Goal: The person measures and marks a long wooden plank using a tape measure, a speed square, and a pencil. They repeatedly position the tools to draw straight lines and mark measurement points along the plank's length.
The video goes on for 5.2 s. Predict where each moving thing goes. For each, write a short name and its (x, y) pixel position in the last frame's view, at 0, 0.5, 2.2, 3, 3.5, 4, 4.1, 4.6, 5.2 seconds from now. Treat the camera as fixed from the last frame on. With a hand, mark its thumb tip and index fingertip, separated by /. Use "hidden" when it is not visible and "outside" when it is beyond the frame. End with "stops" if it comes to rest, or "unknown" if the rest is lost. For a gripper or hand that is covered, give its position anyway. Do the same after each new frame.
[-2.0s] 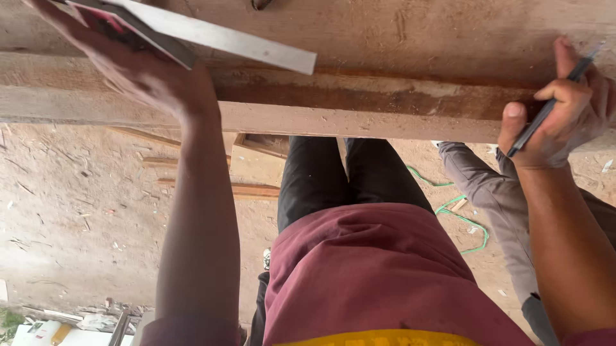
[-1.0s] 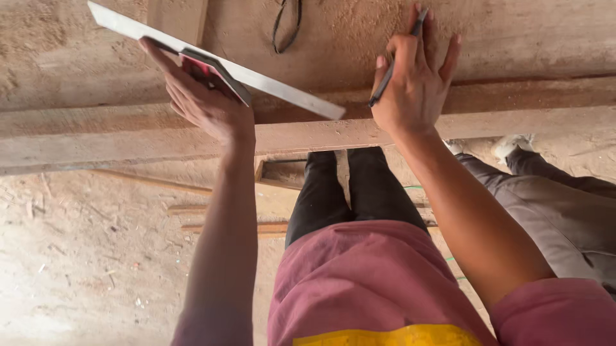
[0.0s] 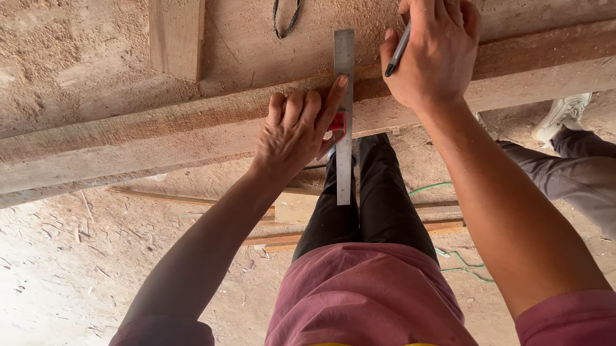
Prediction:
gray pen with black cap: (403, 40) (400, 43) hidden (417, 89) (419, 84) (424, 90) (424, 84) (409, 108) (407, 94)
left hand: (342, 135)/(336, 83) (322, 128)/(343, 81) (315, 132)/(341, 89) (330, 136)/(351, 84) (327, 131)/(343, 84) (320, 129)/(343, 83) stops

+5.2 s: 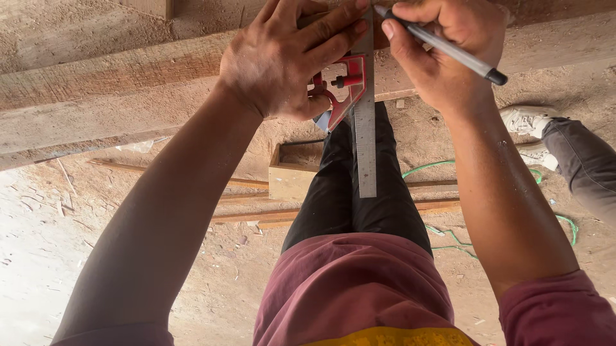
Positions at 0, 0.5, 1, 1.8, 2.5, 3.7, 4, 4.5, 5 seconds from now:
combination square with red head: (360, 82) (359, 81) (360, 82) (311, 73) outside outside stops
gray pen with black cap: (441, 44) (430, 52) (466, 152) (454, 129) (610, 15) (545, 124) (527, 145) outside outside
orange tape measure with black strap: hidden hidden hidden outside outside (431, 138) (460, 159) (469, 115) (472, 58)
left hand: (325, 92)/(352, 31) (328, 96)/(356, 31) (330, 93)/(356, 35) (276, 67)/(266, 18) outside (417, 126)/(423, 78) (488, 184)/(453, 142) (492, 121)/(459, 120) (483, 54)/(458, 78)
right hand: (397, 17)/(406, 23) (392, 30)/(403, 31) (419, 127)/(418, 119) (438, 117)/(445, 110) outside (482, 134)/(475, 108) (480, 171)/(498, 142) outside outside

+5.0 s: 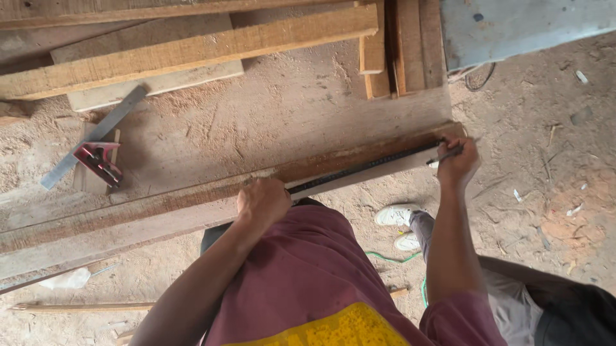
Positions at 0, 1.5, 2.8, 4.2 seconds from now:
gray pen with black cap: (447, 155) (458, 147) stops
orange tape measure with black strap: (273, 195) (159, 215) (158, 212) (147, 212)
left hand: (281, 193)/(275, 204) (178, 206)/(161, 214) (178, 202)/(161, 208) (172, 206)/(154, 213)

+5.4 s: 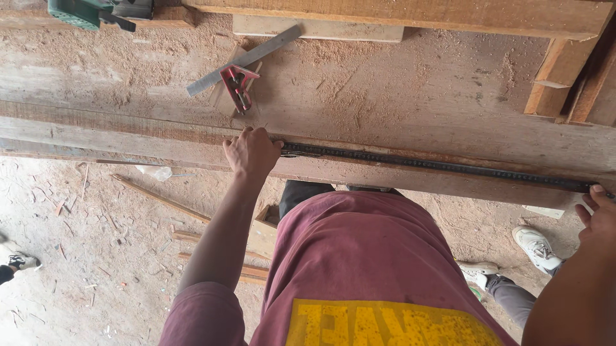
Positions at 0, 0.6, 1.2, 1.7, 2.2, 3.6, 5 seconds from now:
gray pen with black cap: (608, 195) (614, 198) (613, 196) (615, 196) (614, 196) (610, 200) (563, 205)
left hand: (282, 144)/(266, 142) (281, 144)/(265, 142) (286, 143)/(267, 141) (287, 143)/(266, 140) (287, 145)/(266, 143) (284, 145)/(264, 146) (257, 145)/(236, 143)
right hand: (593, 176)/(594, 180) (591, 176)/(602, 177) (593, 175)/(600, 178) (595, 176)/(602, 177) (592, 179)/outside (590, 175)/outside (568, 185)/(574, 203)

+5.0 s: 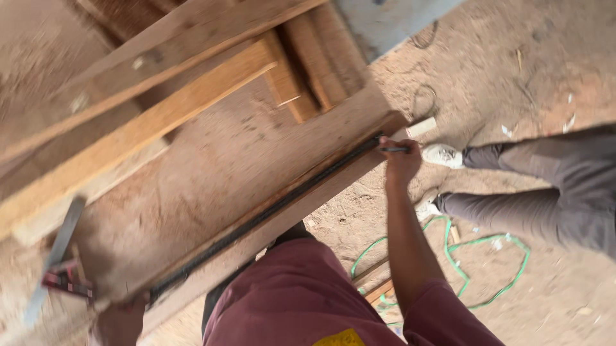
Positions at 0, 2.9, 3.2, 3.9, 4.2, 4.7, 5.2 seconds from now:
gray pen with black cap: (393, 149) (382, 132) (390, 132) (389, 133) (402, 116) (340, 171) (280, 213)
orange tape measure with black strap: (133, 306) hidden hidden (154, 294) (128, 311) (141, 310) outside
right hand: (383, 134)/(397, 142) (379, 123)/(375, 117) (377, 131)/(374, 127) (372, 140)/(373, 126) (380, 136)/(384, 121) (290, 211)/(282, 180) (227, 262)/(223, 242)

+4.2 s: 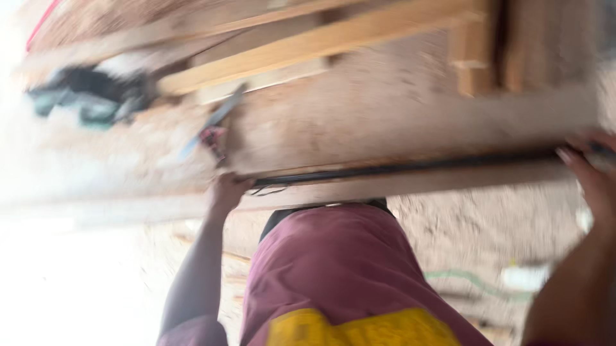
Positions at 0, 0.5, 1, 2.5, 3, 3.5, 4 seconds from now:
gray pen with black cap: (599, 148) (469, 173) (377, 183) (374, 87) stops
orange tape measure with black strap: (237, 185) (242, 192) (151, 216) (103, 206) (102, 206) (100, 205) (115, 199)
left hand: (255, 180)/(244, 182) (258, 190)/(254, 189) (169, 210)/(173, 208) (141, 195)/(140, 193) (139, 198)/(138, 198) (137, 199)/(136, 200) (140, 193)/(139, 198)
right hand: (554, 155)/(572, 140) (400, 179)/(409, 147) (318, 194)/(323, 176) (298, 172)/(306, 172) (292, 179)/(302, 174) (291, 177)/(298, 174) (320, 173)/(326, 173)

